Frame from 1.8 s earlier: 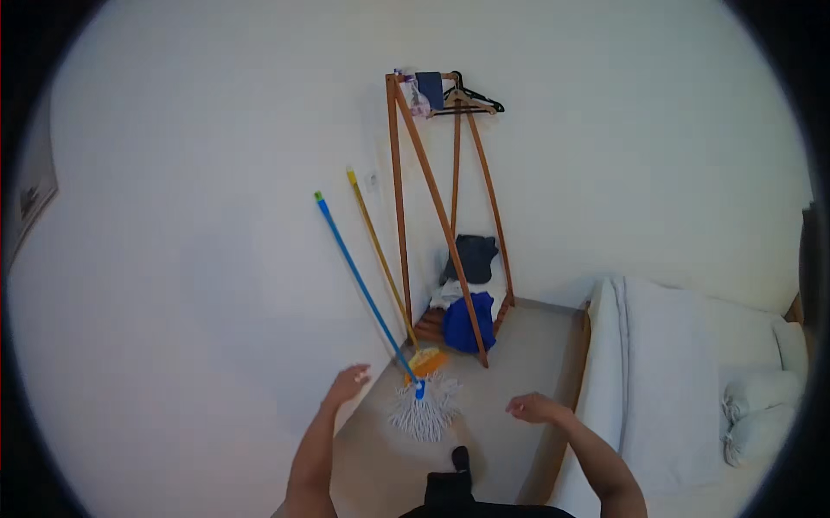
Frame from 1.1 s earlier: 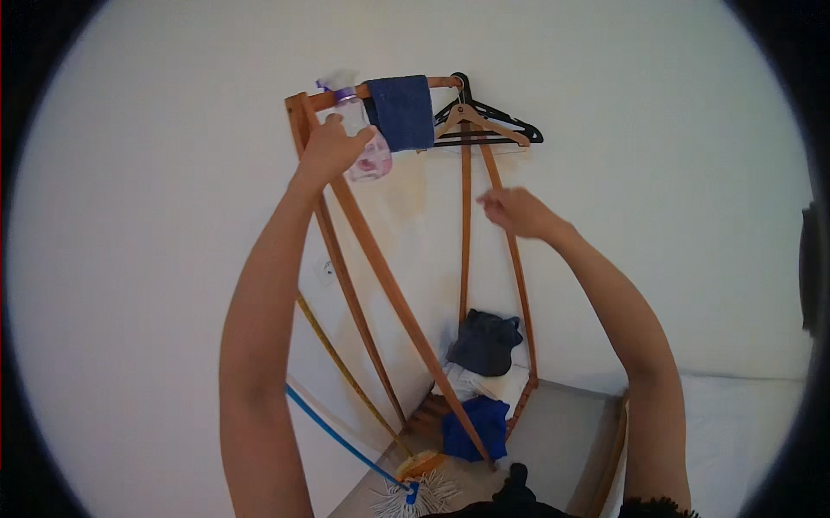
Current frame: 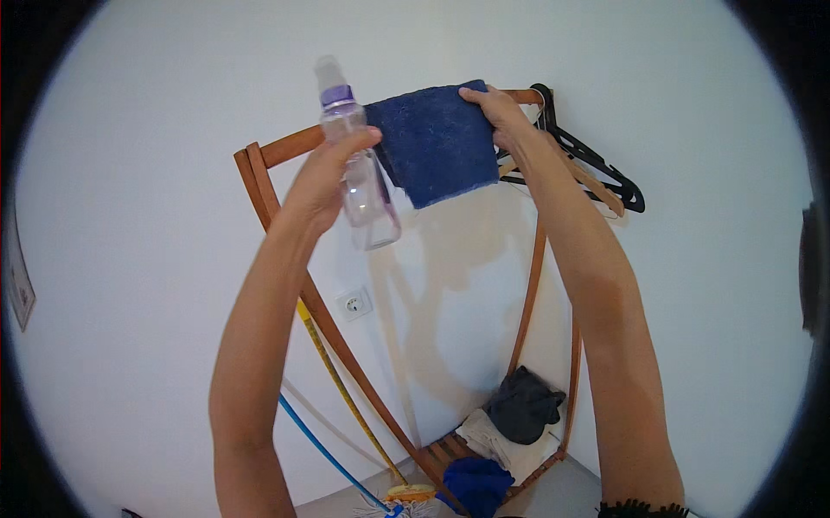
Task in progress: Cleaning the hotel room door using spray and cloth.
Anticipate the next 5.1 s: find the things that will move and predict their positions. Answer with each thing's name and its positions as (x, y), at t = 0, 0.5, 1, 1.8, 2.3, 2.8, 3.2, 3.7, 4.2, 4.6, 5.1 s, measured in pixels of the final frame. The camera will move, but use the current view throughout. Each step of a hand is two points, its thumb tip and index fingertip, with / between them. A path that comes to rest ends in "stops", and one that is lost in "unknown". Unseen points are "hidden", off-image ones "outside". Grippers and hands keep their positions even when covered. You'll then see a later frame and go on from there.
clear spray bottle with purple trigger: (357, 162) (378, 118) (395, 229) outside hidden hidden hidden hidden hidden hidden hidden
blue cleaning cloth: (434, 142) (466, 97) (485, 255) hidden hidden hidden hidden hidden hidden hidden hidden
left hand: (377, 127)/(371, 131) (379, 71)/(398, 72) (412, 214)/(430, 194) outside unknown
right hand: (460, 93)/(463, 94) (486, 30)/(486, 31) (577, 174)/(578, 167) unknown

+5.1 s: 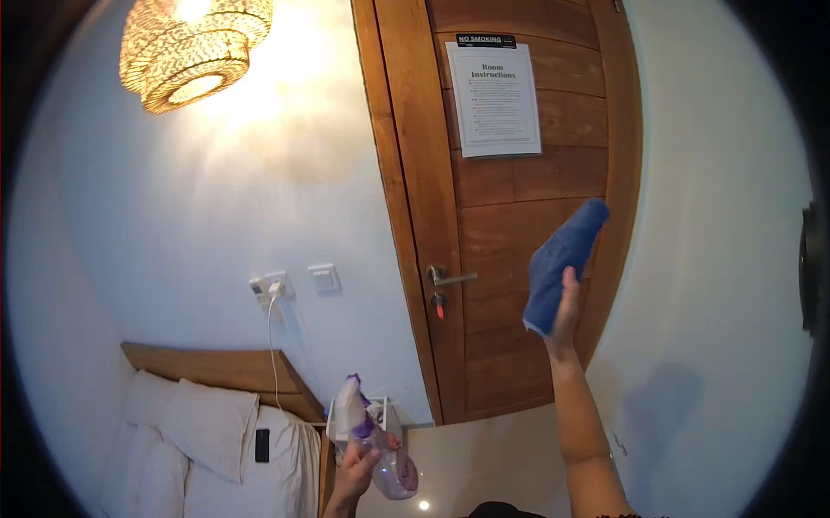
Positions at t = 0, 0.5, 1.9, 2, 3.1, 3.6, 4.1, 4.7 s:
clear spray bottle with purple trigger: (373, 443) (376, 345) (388, 128) (390, 116) (368, 321) (364, 328) (359, 329) (382, 338)
blue cleaning cloth: (562, 265) (428, 187) (452, 190) (452, 190) (422, 159) (410, 101) (397, 60) (429, 97)
left hand: (379, 451)/(379, 429) (388, 345)/(382, 337) (397, 101)/(397, 103) (400, 85)/(399, 89) (385, 323)/(370, 301) (379, 341)/(366, 313) (376, 345)/(357, 313) (402, 347)/(387, 321)
right hand: (566, 271)/(547, 255) (414, 210)/(402, 187) (441, 212)/(430, 186) (443, 214)/(432, 188) (416, 173)/(397, 153) (391, 117)/(379, 94) (374, 70)/(367, 50) (417, 114)/(403, 93)

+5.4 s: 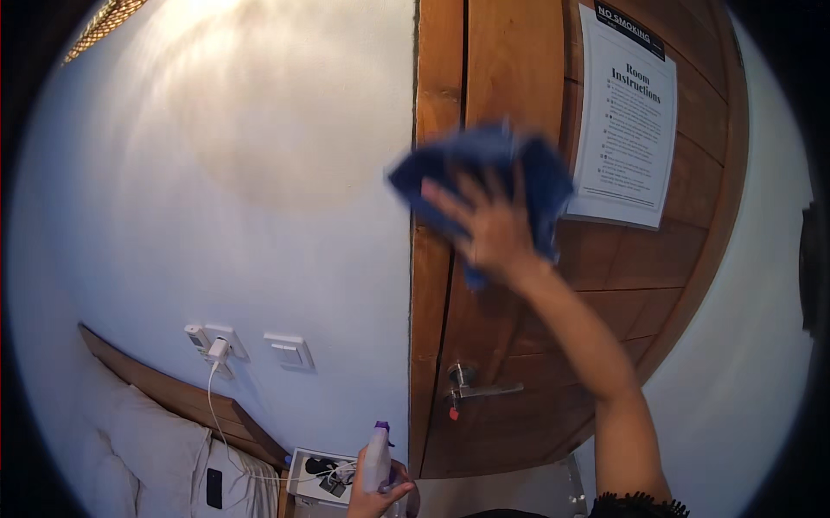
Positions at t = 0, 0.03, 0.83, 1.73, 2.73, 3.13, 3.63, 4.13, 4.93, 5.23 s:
clear spray bottle with purple trigger: (383, 477) (381, 478) (354, 470) (377, 476) (406, 488) (402, 491) (421, 497) (409, 479) (326, 398) (358, 422)
blue cleaning cloth: (482, 194) (479, 226) (514, 147) (454, 308) (523, 155) (473, 284) (483, 385) (527, 207) outside (480, 247)
left hand: (416, 485)/(381, 439) (412, 487)/(377, 441) (392, 491)/(356, 447) (403, 486)/(378, 452) (424, 499)/(422, 486) (425, 501)/(415, 489) (446, 502)/(430, 494) (433, 486)/(416, 475) (360, 439)/(355, 423) (385, 457)/(382, 442)
right hand: (449, 211)/(430, 169) (447, 249)/(424, 213) (464, 166)/(455, 121) (440, 308)/(407, 299) (486, 177)/(473, 138) (464, 292)/(440, 281) (482, 401)/(457, 393) (510, 252)/(503, 218) (485, 1)/outside (470, 248)/(434, 216)

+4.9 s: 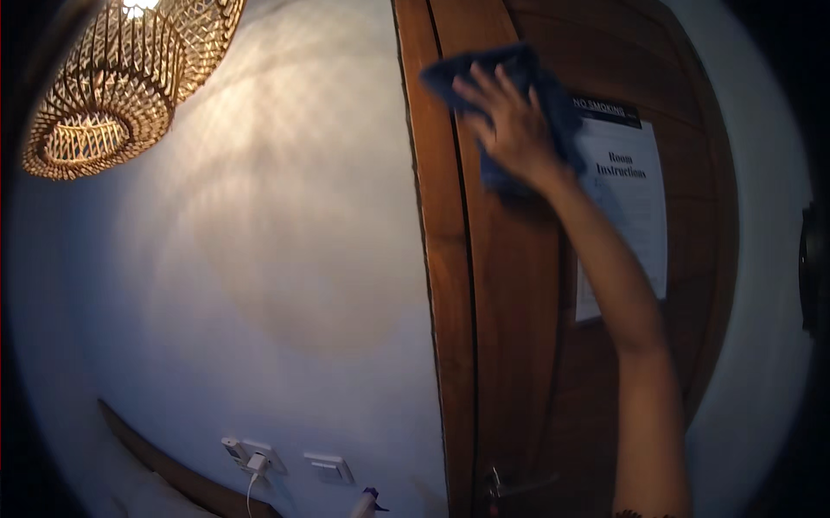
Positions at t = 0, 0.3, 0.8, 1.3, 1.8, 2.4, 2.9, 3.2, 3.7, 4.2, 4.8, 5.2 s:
clear spray bottle with purple trigger: (367, 506) outside outside (546, 513) hidden hidden (545, 459) (575, 464) (593, 482) outside (631, 517) (646, 477)
blue cleaning cloth: (506, 114) (501, 370) (532, 405) (615, 374) (656, 123) (535, 49) (704, 157) (722, 162) (716, 334) (722, 305) (719, 303) (705, 356)
left hand: outside outside outside outside (564, 506)/(548, 502) (555, 496)/(537, 490) (579, 506)/(560, 496) (602, 502)/(578, 494) (615, 514)/(598, 504) outside outside/(635, 517) (664, 485)/(649, 479)
right hand: (475, 125)/(460, 88) (493, 369)/(457, 350) (529, 408)/(510, 399) (611, 386)/(601, 374) (644, 112)/(642, 90) (525, 44)/(519, 25) (696, 138)/(698, 120) (715, 149)/(717, 133) (704, 330)/(710, 309) (709, 307)/(715, 285) (705, 283)/(712, 259) (690, 368)/(696, 345)

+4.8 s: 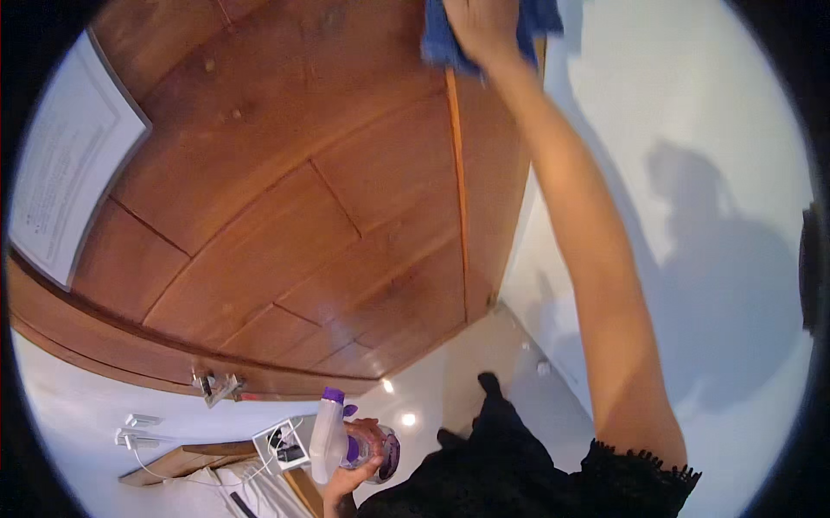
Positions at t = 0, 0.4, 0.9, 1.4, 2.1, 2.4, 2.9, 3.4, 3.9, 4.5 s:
clear spray bottle with purple trigger: (350, 444) (389, 359) (393, 312) (342, 356) (328, 380) (330, 392) (321, 414) (298, 432) (278, 459) (281, 474)
blue cleaning cloth: (490, 28) (487, 129) outside outside (332, 145) (330, 96) (339, 113) (184, 260) (178, 290) (153, 348)
left hand: (386, 457)/(367, 437) (426, 374)/(406, 352) (438, 349)/(417, 330) (378, 380)/(358, 356) (356, 396)/(346, 380) (357, 404)/(345, 388) (354, 423)/(339, 410) (329, 444)/(316, 429) (301, 465)/(291, 454) (304, 476)/(289, 465)
right hand: outside (455, 151)/(447, 112) (471, 1)/outside (275, 41)/outside (323, 172)/(262, 148) (312, 150)/(276, 107) (322, 170)/(283, 133) (200, 293)/(153, 304) (191, 310)/(151, 318) (160, 365)/(134, 376)

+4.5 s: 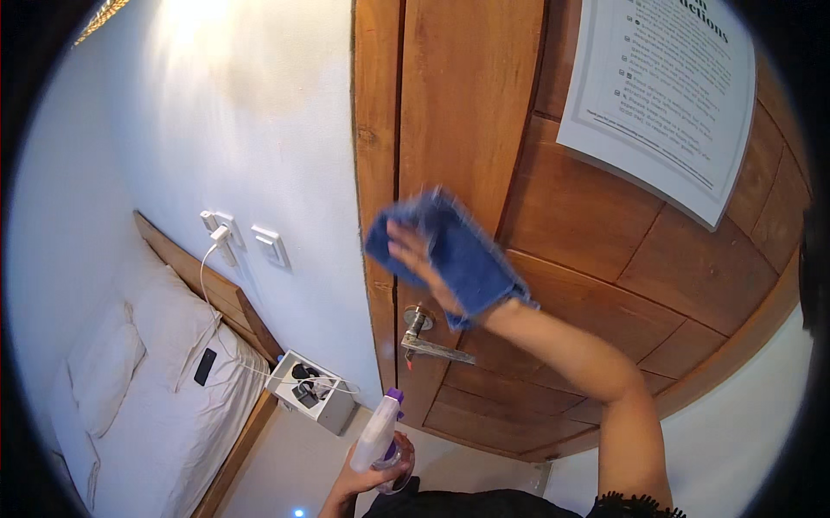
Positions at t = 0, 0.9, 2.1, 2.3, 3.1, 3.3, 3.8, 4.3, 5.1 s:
clear spray bottle with purple trigger: (384, 447) (399, 451) (530, 422) (552, 430) (573, 452) (591, 457) (558, 486) (473, 501) (349, 456)
blue cleaning cloth: (445, 255) (479, 260) (790, 208) (729, 315) (702, 375) (716, 354) (655, 362) (516, 326) (606, 154)
left hand: (409, 468)/(403, 448) (427, 472)/(418, 451) (541, 448)/(530, 428) (561, 458)/(554, 436) (582, 478)/(570, 458) (599, 482)/(594, 465) (574, 503)/(567, 487) outside/(492, 502) (373, 480)/(367, 457)
right hand: (421, 269)/(388, 240) (471, 278)/(431, 256) (775, 191)/(791, 164) (710, 311)/(730, 286) (677, 370)/(698, 349) (690, 354)/(710, 332) (635, 366)/(637, 326) (485, 352)/(468, 326) (571, 178)/(583, 115)

